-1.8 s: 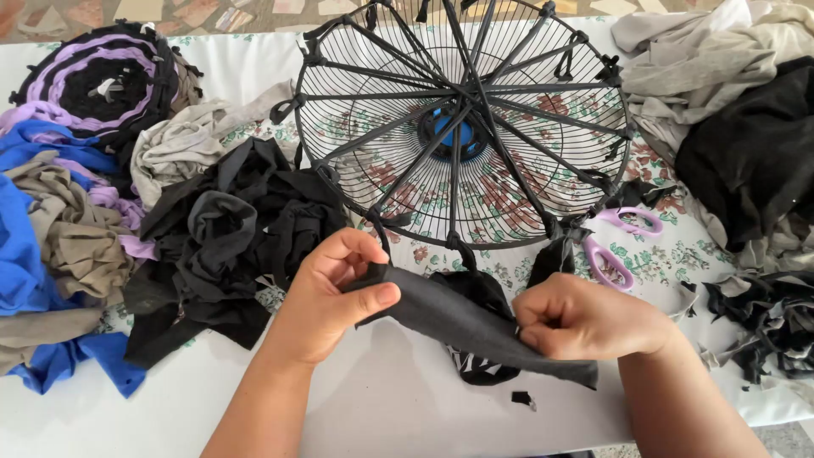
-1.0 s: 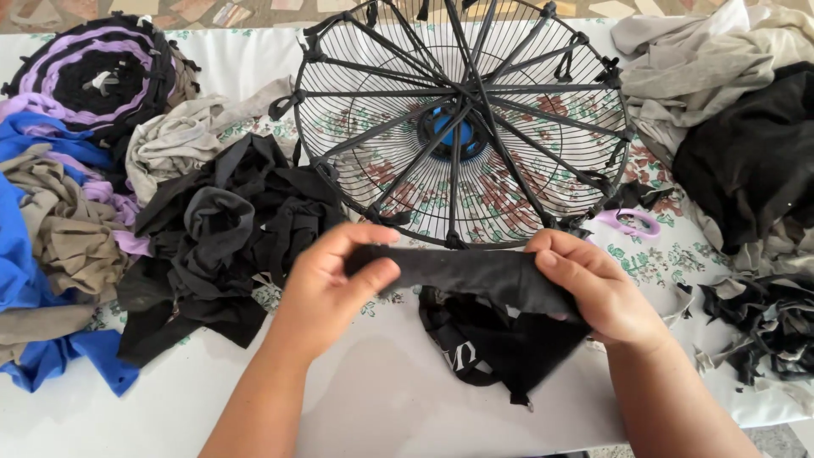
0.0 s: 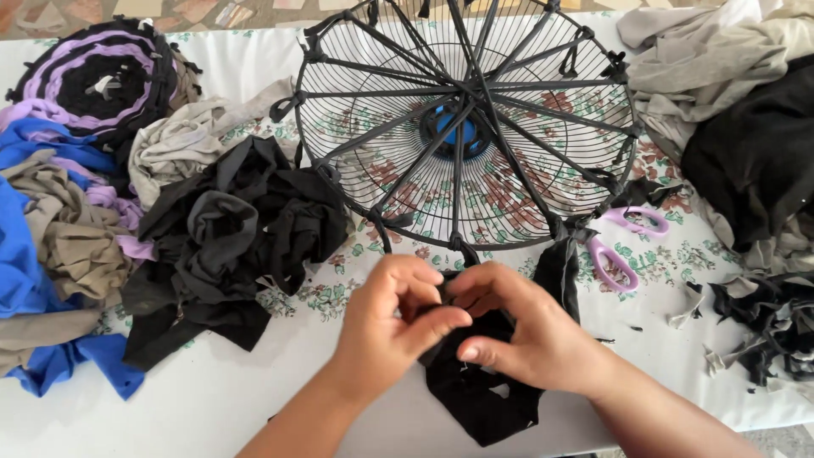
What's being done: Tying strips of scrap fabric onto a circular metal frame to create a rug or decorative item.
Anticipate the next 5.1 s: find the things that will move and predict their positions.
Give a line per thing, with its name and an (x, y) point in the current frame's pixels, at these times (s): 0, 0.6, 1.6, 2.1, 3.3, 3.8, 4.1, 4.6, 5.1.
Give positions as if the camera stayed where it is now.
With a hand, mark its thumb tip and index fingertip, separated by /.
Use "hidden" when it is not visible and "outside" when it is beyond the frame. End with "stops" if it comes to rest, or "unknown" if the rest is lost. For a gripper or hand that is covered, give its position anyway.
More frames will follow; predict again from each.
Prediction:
long black fabric strip: (481, 379) (479, 355) (479, 356) (479, 356) (481, 341) (479, 346) (477, 351) (477, 352) (483, 369)
purple-handled scissors: (614, 242) (614, 242) (614, 242) (614, 242) (600, 240) (634, 221) (638, 201) (604, 196) (484, 264)
left hand: (457, 313)/(428, 281) (450, 300)/(440, 268) (447, 298)/(435, 253) (448, 299)/(426, 245) (427, 289)/(405, 273) (425, 286)/(419, 285) (422, 290)/(441, 286) (428, 285)/(413, 266) (467, 322)/(439, 270)
right hand: (458, 355)/(455, 296) (484, 296)/(490, 284) (480, 302)/(479, 296) (481, 298)/(475, 278) (603, 252)/(618, 213) (644, 238)/(656, 233) (650, 209)/(639, 220) (551, 262)/(552, 231) (474, 304)/(483, 276)

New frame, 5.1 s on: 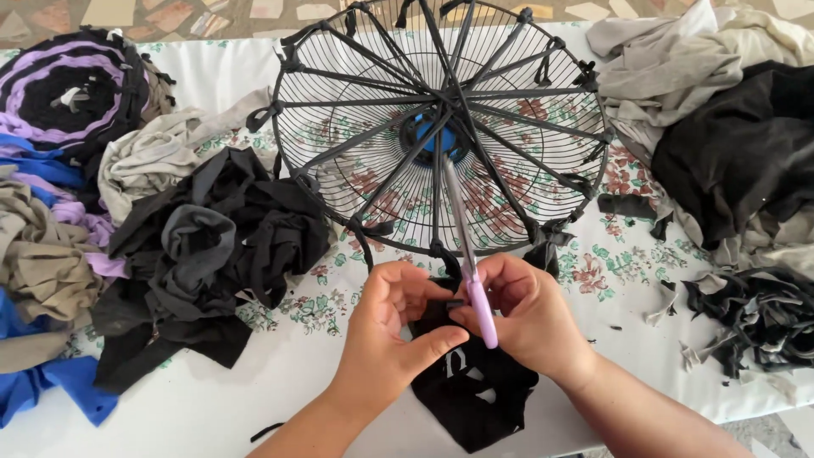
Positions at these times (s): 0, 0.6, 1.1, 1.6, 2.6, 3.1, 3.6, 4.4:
long black fabric strip: (473, 379) (449, 372) (446, 377) (446, 376) (456, 369) (460, 363) (450, 359) (538, 353)
purple-handled scissors: (471, 274) (432, 293) (424, 289) (427, 295) (438, 280) (446, 272) (438, 273) (438, 273)
left hand: (456, 333)/(426, 280) (379, 281)/(343, 260) (374, 278)/(331, 269) (379, 278)/(333, 267) (379, 277)/(335, 271) (388, 290)/(390, 278) (355, 268)/(346, 241) (231, 256)/(244, 248)
right hand: (462, 313)/(470, 285) (448, 349)/(455, 296) (442, 346)/(462, 293) (444, 351)/(467, 303) (451, 320)/(480, 297) (489, 270)/(493, 258) (465, 369)/(452, 320) (690, 298)/(670, 254)

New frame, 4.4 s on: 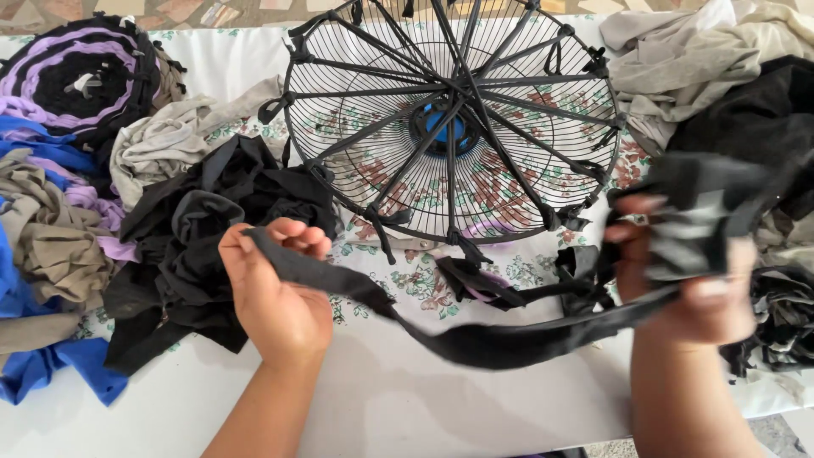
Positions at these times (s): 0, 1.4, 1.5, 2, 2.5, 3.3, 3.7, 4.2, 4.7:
long black fabric strip: (547, 337) (492, 323) (507, 336) (397, 296) (401, 287) (402, 267) (456, 313) (443, 323) (461, 327)
left hand: (244, 237)/(256, 230) (466, 333)/(455, 332) (471, 346)/(465, 342) (300, 267)/(297, 255) (321, 266)/(315, 251) (222, 239)/(242, 234) (166, 241)/(186, 242) (347, 273)/(349, 265) (416, 275)/(415, 270)
right hand: (702, 286)/(683, 242) (511, 339)/(505, 334) (521, 316)/(516, 313) (593, 227)/(595, 228) (475, 330)/(464, 313) (573, 355)/(560, 349) (764, 212)/(769, 174) (504, 341)/(465, 338) (453, 272)/(453, 256)

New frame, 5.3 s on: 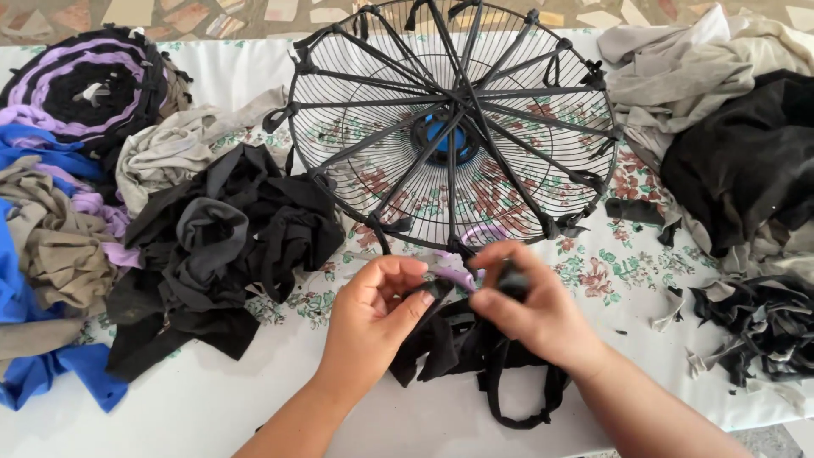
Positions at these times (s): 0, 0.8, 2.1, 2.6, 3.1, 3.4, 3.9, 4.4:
long black fabric strip: (471, 341) (455, 347) (435, 315) (503, 314) (501, 307) (534, 277) (546, 282) (519, 245)
round wire fan guard with fabric spokes: (452, 125) (452, 125) (479, 172) (475, 170) (447, 143) stops
left hand: (427, 297)/(423, 273) (386, 268)/(389, 259) (408, 315)/(407, 309) (503, 272)/(505, 266) (476, 232)/(481, 228) (453, 226)/(457, 215) (450, 237)/(444, 202) (445, 205)/(445, 189)
right hand: (483, 299)/(487, 266) (455, 346)/(440, 296) (444, 294)/(459, 285) (478, 263)/(487, 243) (509, 253)/(482, 259) (564, 197)/(567, 221) (488, 252)/(494, 240) (454, 191)/(453, 192)

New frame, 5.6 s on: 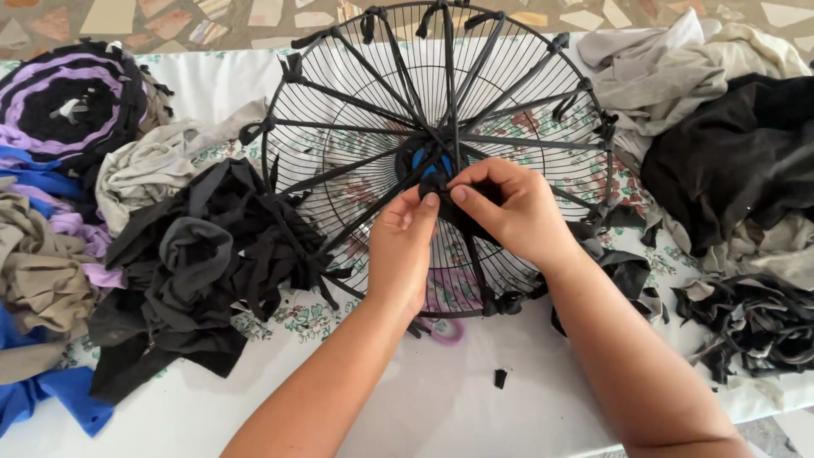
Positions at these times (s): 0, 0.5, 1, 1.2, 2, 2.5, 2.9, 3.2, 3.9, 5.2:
long black fabric strip: (477, 223) (473, 224) (471, 229) (460, 216) (506, 259) (512, 270) (507, 270) (510, 270) (502, 240) (455, 207)
left hand: (434, 201)/(440, 193) (444, 204)/(449, 192) (436, 197)/(441, 177) (439, 200)/(445, 190) (448, 206)/(460, 189) (464, 204)/(448, 155) (448, 203)/(449, 193) (459, 188)/(456, 183) (498, 42)/(478, 48) (415, 52)/(405, 58)
right hand: (457, 194)/(458, 189) (453, 200)/(453, 185) (457, 198)/(467, 192) (457, 212)/(461, 193) (463, 149)/(454, 134) (510, 133)/(503, 129) (465, 184)/(452, 173) (468, 184)/(459, 163) (505, 101)/(506, 85) (441, 142)/(429, 113)

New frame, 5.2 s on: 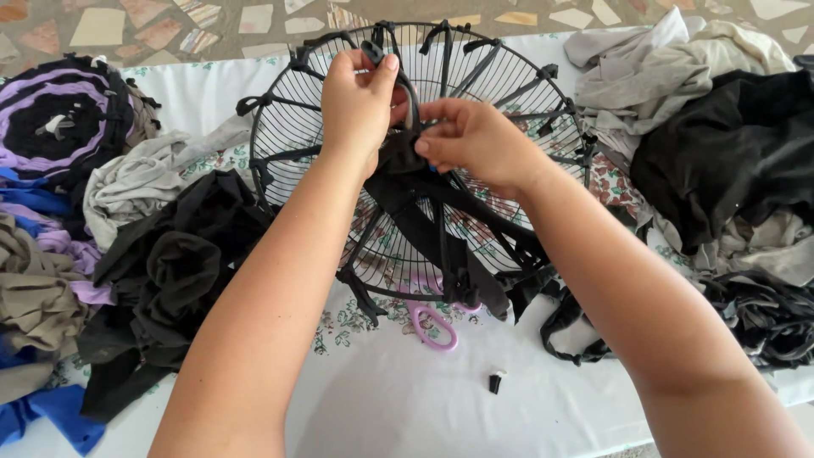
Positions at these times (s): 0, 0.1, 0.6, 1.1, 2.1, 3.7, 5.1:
long black fabric strip: (439, 210) (436, 208) (455, 216) (474, 233) (456, 343) (492, 209) (508, 158)
round wire fan guard with fabric spokes: (422, 163) (422, 163) (422, 163) (422, 161) (404, 226) stops
left hand: (392, 58)/(383, 64) (387, 55)/(376, 63) (435, 66)/(422, 68) (417, 151)/(428, 165) (392, 252)/(409, 245) (269, 195)/(271, 187) (372, 231)/(380, 206)
right hand: (421, 146)/(410, 118) (424, 143)/(426, 126) (448, 133)/(449, 114) (483, 116)/(474, 108) (512, 370)/(498, 349) (627, 29)/(625, 16) (383, 257)/(363, 236)

